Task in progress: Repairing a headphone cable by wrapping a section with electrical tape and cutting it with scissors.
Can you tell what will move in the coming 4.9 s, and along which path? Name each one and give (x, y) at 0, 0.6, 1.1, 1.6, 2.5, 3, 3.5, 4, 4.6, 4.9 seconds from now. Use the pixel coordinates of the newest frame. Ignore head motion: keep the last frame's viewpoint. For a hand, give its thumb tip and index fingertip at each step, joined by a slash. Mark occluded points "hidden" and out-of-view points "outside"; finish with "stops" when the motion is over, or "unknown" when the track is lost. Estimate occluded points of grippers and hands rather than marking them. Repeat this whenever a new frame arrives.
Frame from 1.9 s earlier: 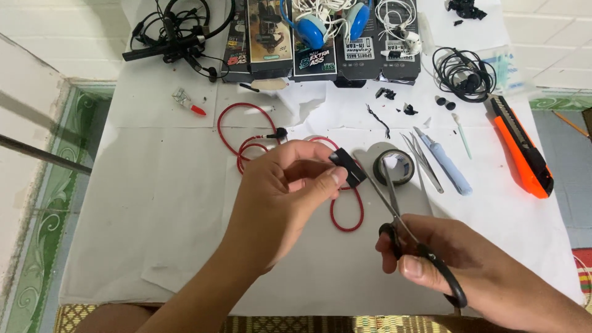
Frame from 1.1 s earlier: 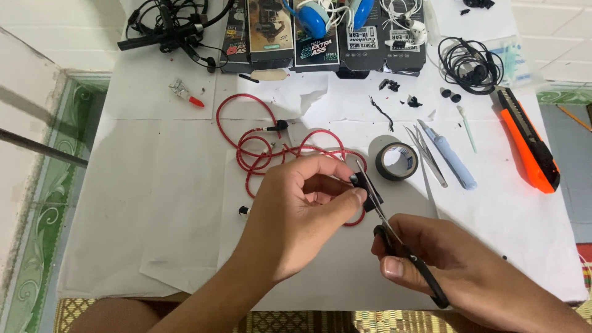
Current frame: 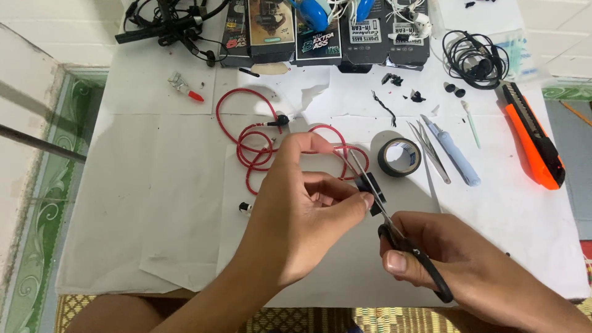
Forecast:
black-handled scissors: (388, 222) (387, 222) (389, 223) (389, 226) (389, 227) (390, 227) (390, 230) (440, 218) (451, 181) (432, 186)
strip of black electrical tape: (371, 192) (366, 192) (367, 193) (369, 199) (368, 202) (371, 202) (371, 203) (365, 196) (342, 154) (351, 165)
left hand: (362, 206)/(332, 155) (360, 208)/(327, 157) (363, 210)/(330, 163) (365, 215)/(335, 173) (366, 216)/(340, 174) (366, 219)/(345, 176) (365, 223)/(344, 178) (360, 213)/(335, 169) (340, 175)/(311, 107) (351, 179)/(323, 112)
right hand: (378, 256)/(389, 276) (378, 258)/(383, 275) (382, 263)/(376, 281) (379, 270)/(372, 281) (379, 263)/(412, 275) (377, 276)/(402, 283) (375, 279)/(408, 280) (413, 237)/(417, 241) (439, 210)/(483, 220) (421, 234)/(460, 221)

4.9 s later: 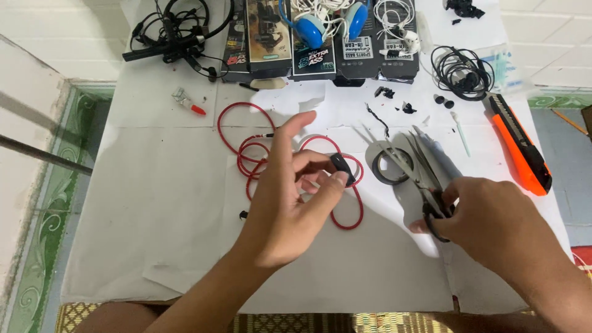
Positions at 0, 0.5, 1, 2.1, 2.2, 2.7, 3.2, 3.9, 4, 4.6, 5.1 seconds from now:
black-handled scissors: (422, 189) (405, 185) stops
strip of black electrical tape: (342, 169) (357, 196) (370, 215) (289, 124) (303, 126) (351, 154) (351, 159) (378, 140) (369, 135) (356, 125) (353, 170)
strip of black electrical tape: hidden hidden (377, 213) (412, 105) (415, 93) (384, 99) (381, 99) (412, 89) (405, 86) (385, 84) (378, 101)
red earphone cable: (264, 155) (264, 155) (264, 155) (264, 155) (264, 155) (264, 155) (264, 155) (290, 156) (292, 154) (283, 150) (282, 149)
left hand: (342, 182)/(316, 121) (350, 193)/(343, 131) (363, 209)/(371, 139) (295, 168)/(276, 89) (296, 159)/(272, 80) (321, 190)/(319, 101) (326, 186)/(319, 111) (325, 186)/(321, 188) (333, 183)/(329, 191) (338, 186)/(344, 177) (335, 182)/(339, 175)
right hand: (413, 236)/(451, 223) (432, 201)/(432, 206) (384, 214)/(375, 217) (417, 171)/(417, 109) (416, 166)/(420, 98) (373, 173)/(388, 102) (370, 176)/(385, 103) (388, 173)/(415, 96) (378, 181)/(407, 90) (367, 187)/(391, 91) (370, 187)/(382, 108)

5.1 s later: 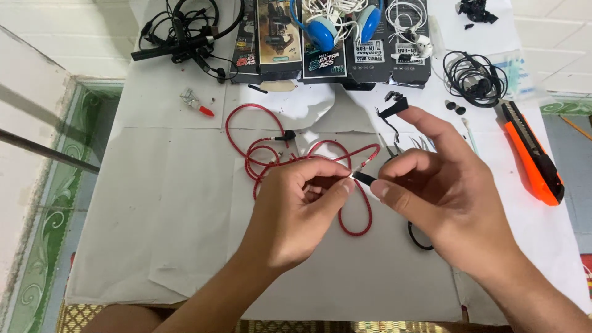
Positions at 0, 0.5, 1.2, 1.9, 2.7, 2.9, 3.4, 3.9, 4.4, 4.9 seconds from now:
strip of black electrical tape: (364, 179) (361, 173) (357, 176) (361, 174) (368, 170) (367, 169) (375, 187) (368, 193) (366, 201) (363, 204)
strip of black electrical tape: (393, 109) (394, 118) (393, 119) (399, 116) (413, 107) (410, 104) (449, 102) (387, 124) (377, 133) (374, 130)
left hand: (346, 190)/(350, 183) (349, 193)/(353, 183) (349, 192)/(353, 185) (352, 183)/(360, 181) (356, 192)/(365, 174) (347, 184)/(357, 169) (356, 208)/(359, 202) (350, 215)/(350, 193) (347, 225)/(360, 214) (346, 226)/(355, 220)
right hand: (382, 197)/(397, 116) (377, 186)/(399, 121) (374, 185)/(400, 124) (374, 186)/(403, 122) (381, 183)/(416, 115) (383, 184)/(415, 110) (408, 166)/(453, 108) (389, 196)/(392, 128) (380, 204)/(378, 138) (376, 206)/(376, 134)

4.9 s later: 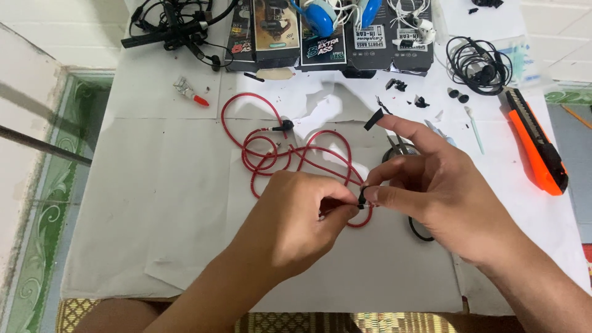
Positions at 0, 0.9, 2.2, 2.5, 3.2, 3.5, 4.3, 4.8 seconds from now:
strip of black electrical tape: (363, 196) (357, 189) (367, 172) (365, 171) (370, 173) (367, 179) (364, 158) (363, 166)
strip of black electrical tape: (374, 119) (370, 144) (418, 94) (416, 96) (414, 91) (387, 114) (366, 189) (354, 189)
left hand: (345, 218)/(355, 212) (343, 193)/(347, 192) (350, 180)/(361, 189) (350, 189)/(360, 183) (349, 185)/(364, 203) (351, 190)/(358, 209) (334, 179)/(347, 181) (337, 188)/(342, 206)
right hand: (375, 198)/(376, 123) (380, 209)/(378, 142) (380, 186)/(428, 101) (381, 185)/(427, 102) (385, 180)/(419, 97) (381, 193)/(395, 117) (374, 194)/(363, 192) (364, 190)/(350, 189)

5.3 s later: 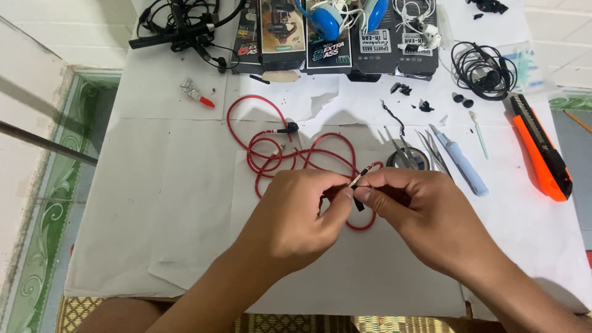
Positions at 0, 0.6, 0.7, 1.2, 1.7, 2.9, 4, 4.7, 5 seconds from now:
strip of black electrical tape: (364, 172) (366, 170) (367, 170) (368, 174) (374, 168) (386, 159) (383, 150) (374, 152) (386, 151)
strip of black electrical tape: (358, 200) (360, 196) (360, 195) (352, 191) (359, 183) (365, 171) (368, 170) (373, 181) (372, 174)
left hand: (344, 200)/(333, 214) (350, 197)/(343, 207) (347, 187)/(335, 217) (344, 190)/(341, 210) (353, 197)/(358, 202) (354, 185)/(364, 177) (350, 180)/(364, 162) (355, 183)/(364, 161) (362, 177)/(366, 160)
right hand: (366, 196)/(354, 201) (363, 193)/(357, 199) (361, 194)/(355, 201) (362, 200)/(359, 205) (369, 197)/(362, 200) (377, 186)/(367, 186) (382, 180)/(367, 176) (378, 179)/(364, 174) (384, 169)/(376, 178)

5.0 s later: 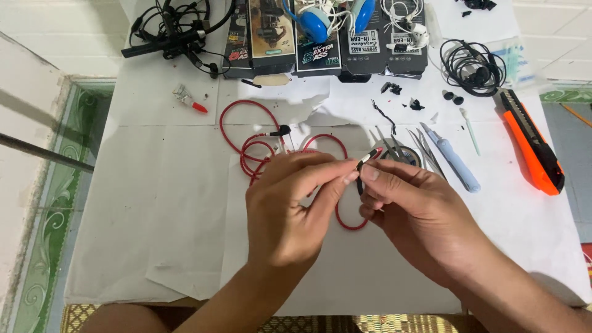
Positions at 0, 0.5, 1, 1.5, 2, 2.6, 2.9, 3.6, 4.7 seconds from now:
strip of black electrical tape: (373, 154) (377, 153) (370, 150) (373, 152) (374, 153) (370, 145) (376, 150) (359, 170) (344, 174)
strip of black electrical tape: (360, 177) (358, 171) (354, 168) (354, 170) (357, 171) (354, 167) (355, 165) hidden (341, 198)
left hand: (349, 180)/(351, 163) (349, 180)/(351, 163) (343, 172)/(348, 158) (345, 182)/(352, 167) (344, 185)/(350, 181) (343, 179)/(343, 172) (344, 176)/(348, 177) (347, 183)/(354, 189) (336, 187)/(343, 189)
right hand: (372, 171)/(365, 181) (369, 180)/(363, 181) (367, 182)/(355, 175) (367, 183)/(357, 186) (372, 184)/(362, 184) (367, 186)/(358, 180) (371, 181)/(360, 183) (357, 203)/(351, 199) (361, 205)/(354, 220)

